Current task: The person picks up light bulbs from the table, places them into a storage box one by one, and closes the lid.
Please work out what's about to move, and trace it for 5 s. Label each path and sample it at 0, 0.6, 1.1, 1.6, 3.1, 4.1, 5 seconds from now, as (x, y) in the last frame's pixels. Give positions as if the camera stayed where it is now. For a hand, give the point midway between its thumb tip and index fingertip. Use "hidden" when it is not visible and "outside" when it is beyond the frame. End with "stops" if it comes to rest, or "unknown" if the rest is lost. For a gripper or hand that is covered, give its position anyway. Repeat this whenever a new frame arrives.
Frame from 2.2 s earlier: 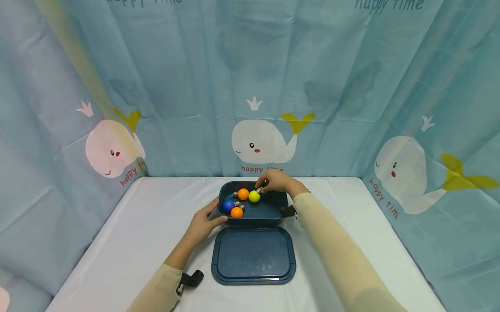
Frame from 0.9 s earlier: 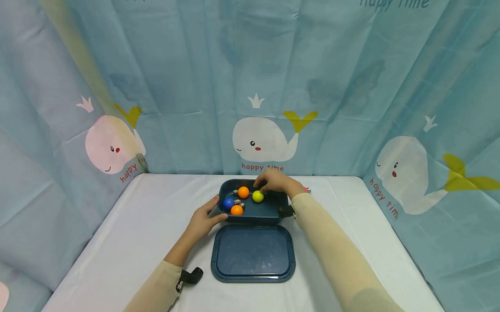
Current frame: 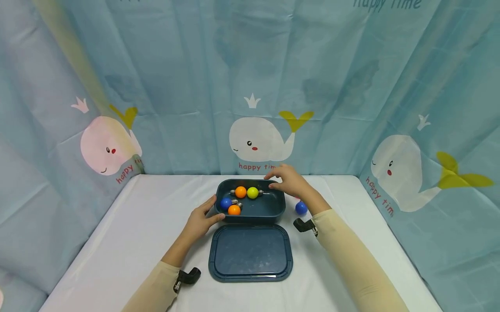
blue light bulb: (301, 208) (301, 208) (301, 208) (301, 208) (300, 209) (296, 197) (268, 180)
right hand: (262, 184) (271, 193) (280, 199) (292, 198) (296, 209) (293, 198) (264, 180)

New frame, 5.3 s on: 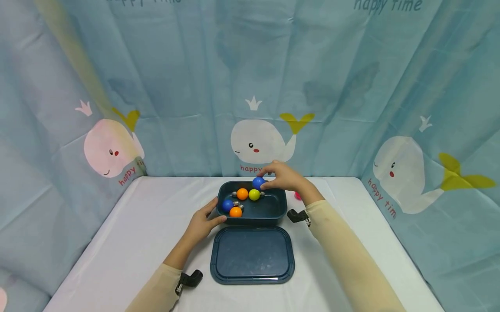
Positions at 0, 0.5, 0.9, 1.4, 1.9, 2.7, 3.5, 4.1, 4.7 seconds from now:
blue light bulb: (259, 183) (251, 193) (248, 199) (246, 204) (248, 208) (253, 209) stops
right hand: (253, 184) (245, 194) (242, 200) (241, 204) (240, 203) (248, 202) (259, 208) (289, 190) (300, 194)

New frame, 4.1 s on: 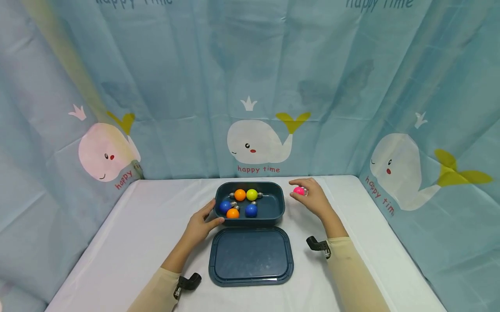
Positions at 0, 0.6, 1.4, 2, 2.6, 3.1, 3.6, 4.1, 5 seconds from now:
pink light bulb: (299, 192) (299, 193) (296, 197) (297, 192) (288, 184) (279, 185) (269, 187) (262, 195) (260, 209)
right hand: (286, 189) (297, 193) (296, 198) (297, 194) (289, 186) (279, 185) (268, 186) (260, 193) (258, 207)

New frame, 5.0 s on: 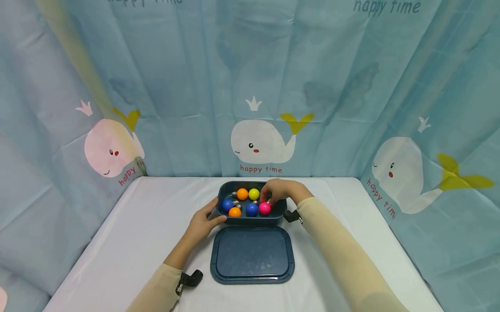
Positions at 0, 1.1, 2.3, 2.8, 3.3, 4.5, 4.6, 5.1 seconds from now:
pink light bulb: (265, 208) (280, 209) stops
right hand: (261, 206) (259, 198) (271, 205) (277, 211) (284, 223) (288, 248) stops

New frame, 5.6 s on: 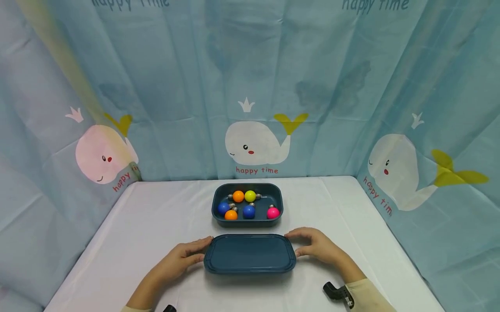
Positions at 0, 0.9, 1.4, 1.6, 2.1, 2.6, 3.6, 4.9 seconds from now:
dark blue storage box lid: (250, 254) (249, 228) (250, 224) (248, 223) (248, 221) (249, 224) (250, 217) (248, 200)
left hand: (203, 250) (199, 239) (199, 236) (197, 235) (198, 235) (198, 237) (201, 229) (206, 208)
right hand: (286, 248) (289, 233) (291, 226) (289, 226) (290, 229) (289, 230) (287, 223) (278, 205)

